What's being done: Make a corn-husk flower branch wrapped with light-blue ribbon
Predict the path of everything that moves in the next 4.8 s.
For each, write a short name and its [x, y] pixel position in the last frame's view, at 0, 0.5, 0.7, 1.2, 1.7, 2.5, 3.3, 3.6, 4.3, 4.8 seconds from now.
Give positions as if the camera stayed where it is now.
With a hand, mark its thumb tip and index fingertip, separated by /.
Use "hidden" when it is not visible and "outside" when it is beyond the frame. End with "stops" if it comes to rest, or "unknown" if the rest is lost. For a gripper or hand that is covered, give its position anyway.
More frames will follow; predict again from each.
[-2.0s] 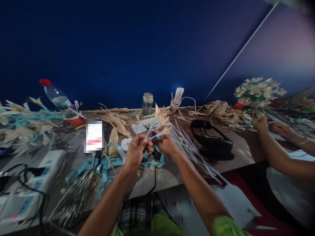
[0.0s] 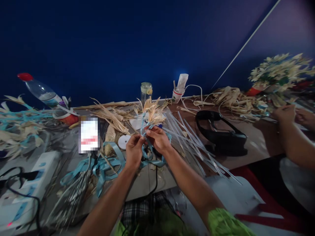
right hand: [147, 132]/[145, 129] [146, 136]/[145, 130] [147, 137]/[146, 128] [145, 131]/[147, 134] [149, 133]/[148, 131] [145, 130]/[149, 137] [144, 133]/[148, 137] [145, 135]/[145, 132] [145, 134]/[145, 135] [141, 139]/[141, 135]

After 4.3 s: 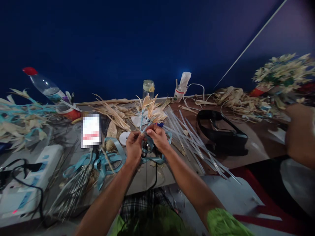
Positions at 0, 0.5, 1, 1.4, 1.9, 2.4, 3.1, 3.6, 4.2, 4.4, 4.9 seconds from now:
corn-husk flower branch with blue-wrapped stem: [145, 115] [145, 115] [141, 118] [132, 120] [128, 120] [132, 117] [135, 117] [144, 117] [136, 116] [144, 119] [155, 123]
left hand: [145, 133]/[142, 135] [144, 133]/[141, 134] [141, 135]/[139, 132] [141, 134]/[138, 133] [140, 132]/[137, 132] [139, 130]/[136, 132] [142, 131]/[139, 133] [146, 132]/[142, 134] [142, 132]/[139, 134] [145, 134]/[143, 136] [151, 138]/[149, 140]
right hand: [146, 130]/[147, 131] [142, 135]/[142, 131] [144, 134]/[141, 132] [145, 135]/[140, 133] [146, 135]/[144, 137] [147, 133]/[147, 135] [144, 138]/[147, 140] [149, 131]/[147, 130] [154, 128]/[155, 117] [164, 121]/[161, 116] [152, 133]/[152, 133]

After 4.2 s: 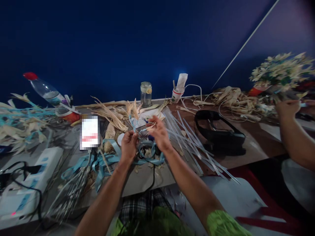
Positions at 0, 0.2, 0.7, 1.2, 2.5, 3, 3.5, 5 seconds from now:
corn-husk flower branch with blue-wrapped stem: [133, 117] [141, 120] [152, 124] [148, 122] [153, 123] [157, 131] [151, 124] [113, 118]
long light-blue ribbon: [153, 159] [153, 158] [154, 158] [153, 159] [153, 159] [154, 161] [152, 161] [138, 149]
left hand: [139, 133]/[137, 135] [142, 135]/[140, 137] [149, 139]/[146, 141] [146, 138]/[144, 139] [148, 139]/[147, 141] [153, 146]/[152, 146] [148, 141]/[147, 142] [122, 130]/[122, 132]
right hand: [151, 129]/[152, 118] [160, 122]/[158, 117] [149, 134]/[150, 134] [151, 130]/[150, 130] [155, 130]/[153, 127] [157, 127]/[154, 131] [156, 126]/[153, 130] unknown

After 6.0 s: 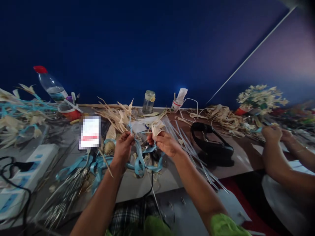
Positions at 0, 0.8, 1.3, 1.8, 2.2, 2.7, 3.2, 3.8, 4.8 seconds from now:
corn-husk flower branch with blue-wrapped stem: [127, 121] [123, 120] [131, 122] [130, 123] [128, 123] [132, 123] [138, 125] [142, 124] [143, 124]
long light-blue ribbon: [140, 157] [139, 158] [144, 157] [143, 161] [144, 161] [142, 163] [142, 164] [150, 163] [149, 161]
left hand: [135, 135]/[132, 135] [131, 132]/[128, 133] [136, 135]/[134, 135] [137, 134]/[133, 135] [136, 134]/[132, 135] [138, 136]/[136, 136] [140, 136]/[138, 139] [141, 139]/[142, 140] [144, 140]/[141, 141]
right hand: [153, 138]/[151, 139] [143, 137]/[144, 142] [138, 142]/[140, 141] [142, 142]/[145, 140] [144, 139]/[143, 139] [140, 141]/[141, 144] [141, 144]/[142, 146] [143, 143]/[144, 144] [142, 143]/[143, 143]

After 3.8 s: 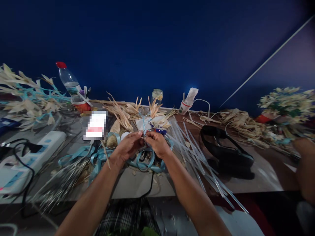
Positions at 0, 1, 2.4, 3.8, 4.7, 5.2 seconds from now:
corn-husk flower branch with blue-wrapped stem: [146, 119] [147, 118] [134, 120] [144, 118] [137, 121] [129, 124]

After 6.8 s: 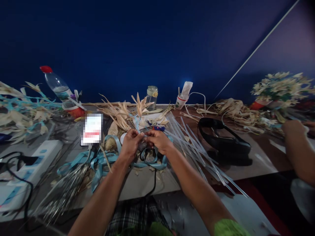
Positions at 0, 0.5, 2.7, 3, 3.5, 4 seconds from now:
corn-husk flower branch with blue-wrapped stem: [138, 117] [141, 116] [123, 120] [117, 125] [119, 124] [121, 124]
right hand: [142, 139]/[144, 137] [141, 138]/[142, 138] [142, 135]/[143, 140] [142, 138]/[142, 140] [142, 136]/[144, 140] [148, 130]/[150, 139]

